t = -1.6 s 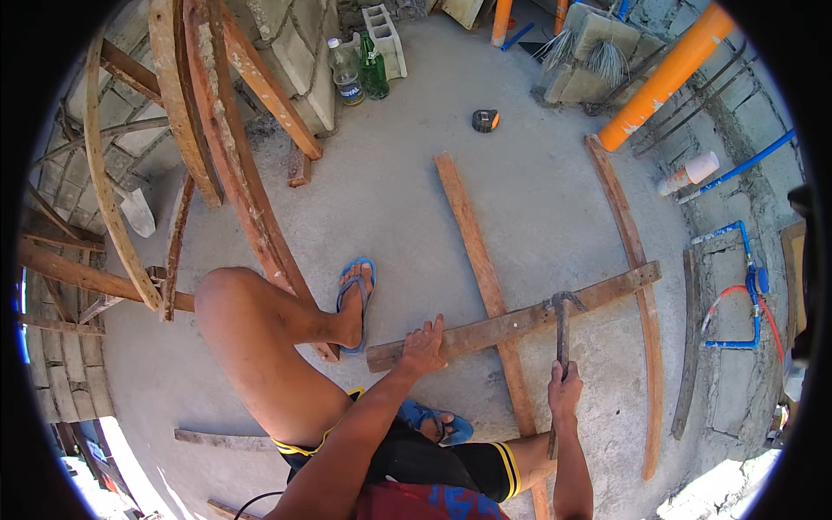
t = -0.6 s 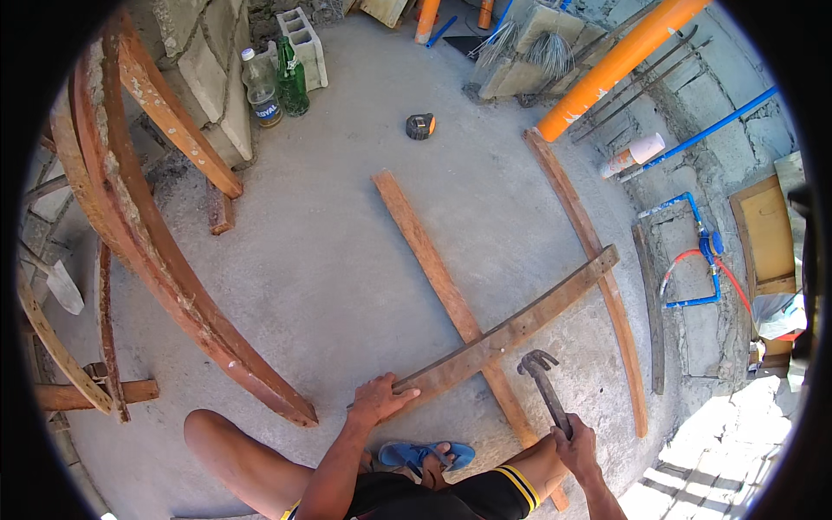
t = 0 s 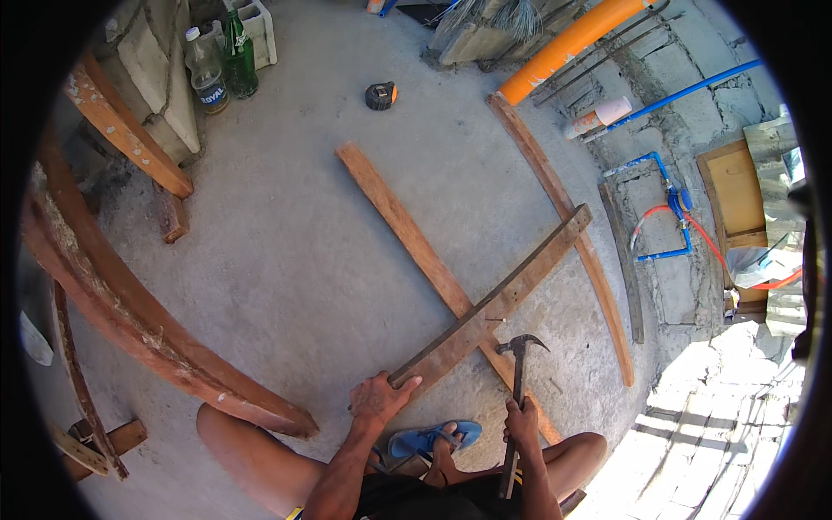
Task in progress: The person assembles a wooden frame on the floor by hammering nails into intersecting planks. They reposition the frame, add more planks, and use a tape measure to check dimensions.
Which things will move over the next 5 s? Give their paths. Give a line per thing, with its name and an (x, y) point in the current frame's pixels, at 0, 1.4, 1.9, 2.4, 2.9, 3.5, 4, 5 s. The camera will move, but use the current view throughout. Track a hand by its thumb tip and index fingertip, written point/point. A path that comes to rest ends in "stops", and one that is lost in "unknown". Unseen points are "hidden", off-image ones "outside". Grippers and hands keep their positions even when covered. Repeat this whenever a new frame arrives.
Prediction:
claw hammer: (519, 387) (520, 385) (521, 385) (524, 384) (532, 360) (561, 366) (473, 422) (495, 411)
dark brown wooden plank: (501, 303) (503, 302) (504, 301) (506, 297) (503, 301) (513, 291) (498, 294) (508, 296)
left hand: (421, 384)/(390, 388) (420, 381)/(391, 384) (420, 380)/(391, 385) (419, 380)/(391, 383) (418, 379)/(389, 384) (415, 378)/(383, 380) (406, 376)/(372, 377) (415, 379)/(382, 384)
right hand: (510, 401)/(515, 409) (512, 397)/(516, 406) (513, 397)/(518, 405) (519, 396)/(520, 405) (528, 362)/(527, 368) (551, 384)/(558, 379) (481, 409)/(472, 410) (508, 399)/(506, 405)

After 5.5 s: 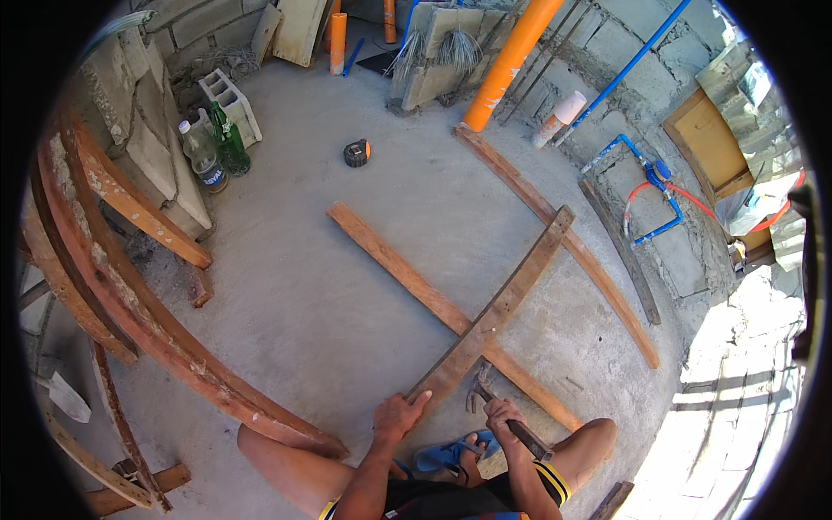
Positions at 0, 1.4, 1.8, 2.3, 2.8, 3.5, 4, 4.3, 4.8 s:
claw hammer: (502, 413) (433, 376) (445, 381) (481, 395) (652, 413) (590, 381) (695, 438) (559, 357) (512, 374)
right hand: (508, 403)/(506, 410) (428, 398)/(430, 365) (456, 405)/(448, 380) (491, 433)/(487, 404) (605, 440)/(589, 426) (556, 405)/(559, 401) (656, 439)/(635, 421) (551, 388)/(548, 405) (517, 396)/(529, 400)

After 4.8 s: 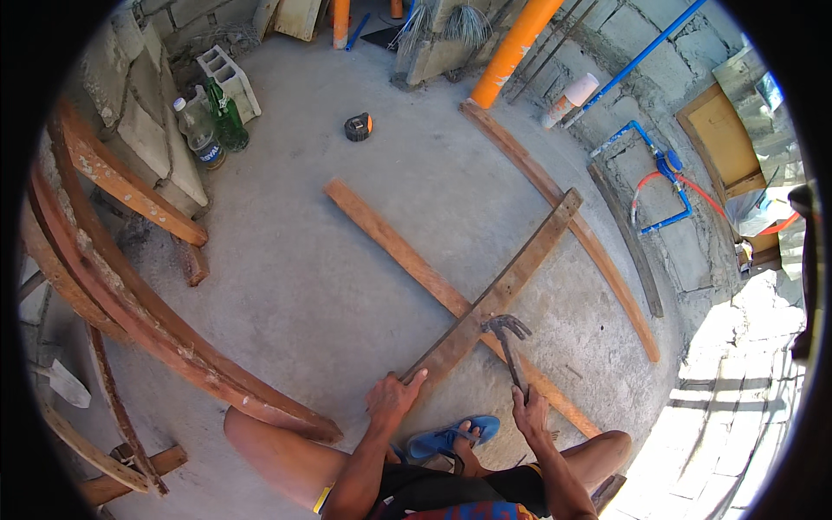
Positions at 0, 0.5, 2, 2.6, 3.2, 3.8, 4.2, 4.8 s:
claw hammer: (511, 360) (671, 431) (535, 382) (521, 396) (531, 365) (506, 402) (528, 409) (622, 392)
dark brown wooden plank: (502, 290) (505, 294) (503, 290) (485, 307) (498, 297) stops
right hand: (515, 384)/(527, 389) (624, 437)/(610, 419) (525, 398)/(519, 413) (511, 386)/(517, 397) (522, 367)/(538, 351) (486, 424)/(513, 402) (503, 438)/(535, 409) (564, 438)/(618, 415)

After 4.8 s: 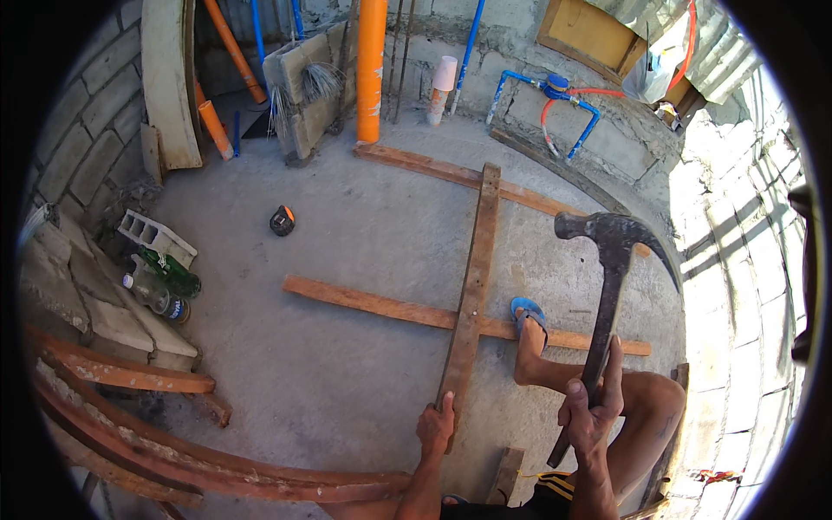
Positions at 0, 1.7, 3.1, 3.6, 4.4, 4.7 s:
claw hammer: (605, 316) (497, 362) (545, 336) (509, 349) (694, 362) (720, 417)
right hand: (576, 380)/(615, 334) (512, 375)/(525, 368) (542, 377)/(544, 377) (506, 363)/(516, 370) (670, 387)/(641, 378) (704, 427)/(680, 409)

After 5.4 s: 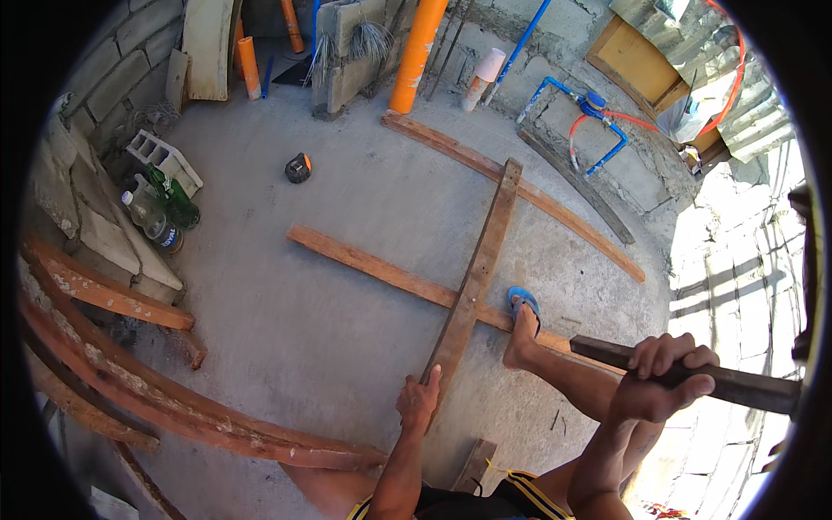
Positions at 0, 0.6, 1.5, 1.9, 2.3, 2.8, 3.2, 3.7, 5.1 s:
claw hammer: (722, 382) (717, 380) (520, 327) (492, 353) (751, 343) (671, 291) (525, 356) (708, 456) (604, 431)
dark brown wooden plank: (473, 285) (475, 287) (474, 290) (474, 290) (475, 287) (475, 284) (477, 283) (475, 288) (446, 280)
left hand: (438, 371)/(413, 385) (439, 369)/(413, 383) (438, 388)/(414, 395) (440, 389)/(405, 385) (450, 409)/(405, 381) (445, 412)/(413, 383) (444, 401)/(399, 388) (432, 410)/(403, 381) (422, 406)/(388, 399)
right hand: (684, 394)/(664, 368) (690, 394)/(665, 369) (512, 353)/(520, 356) (487, 363)/(501, 365) (722, 367)/(695, 334) (623, 356)/(603, 352) (505, 375)/(507, 385) (696, 444)/(694, 450) (585, 375)/(598, 360)

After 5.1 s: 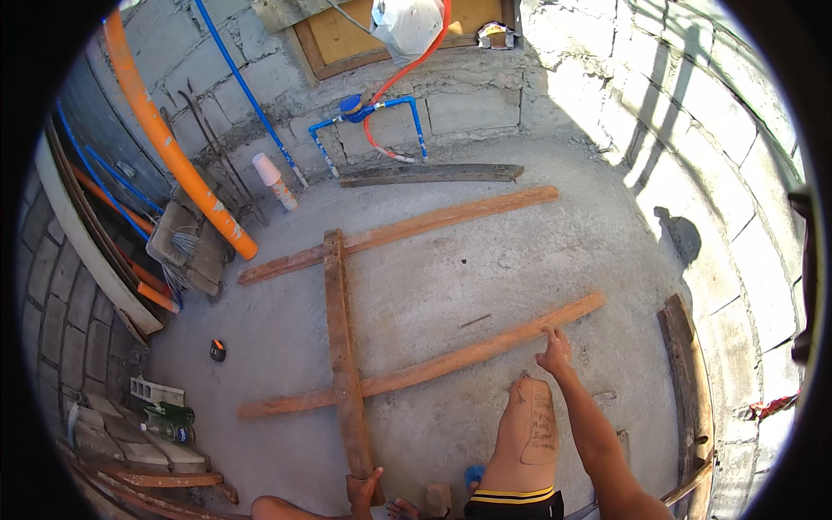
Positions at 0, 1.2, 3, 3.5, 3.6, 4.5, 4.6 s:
claw hammer: (603, 400) (604, 428) (591, 440) (591, 440) (591, 440) (591, 440) hidden
dark brown wooden plank: (343, 364) (341, 361) (349, 361) (349, 364) (348, 364) (351, 348) (349, 345)
left hand: (379, 472)/(356, 475) (371, 453)/(354, 440) (382, 459)/(353, 452) (380, 450)/(349, 442) (380, 451)/(347, 441) (391, 449)/(367, 446) (391, 449)/(366, 445)
right hand: (540, 357)/(545, 333) (595, 444)/(607, 437) (549, 455)/(573, 447) (535, 459)/(572, 441) (540, 456)/(570, 442) (544, 403)/(559, 389) (543, 400)/(559, 386)

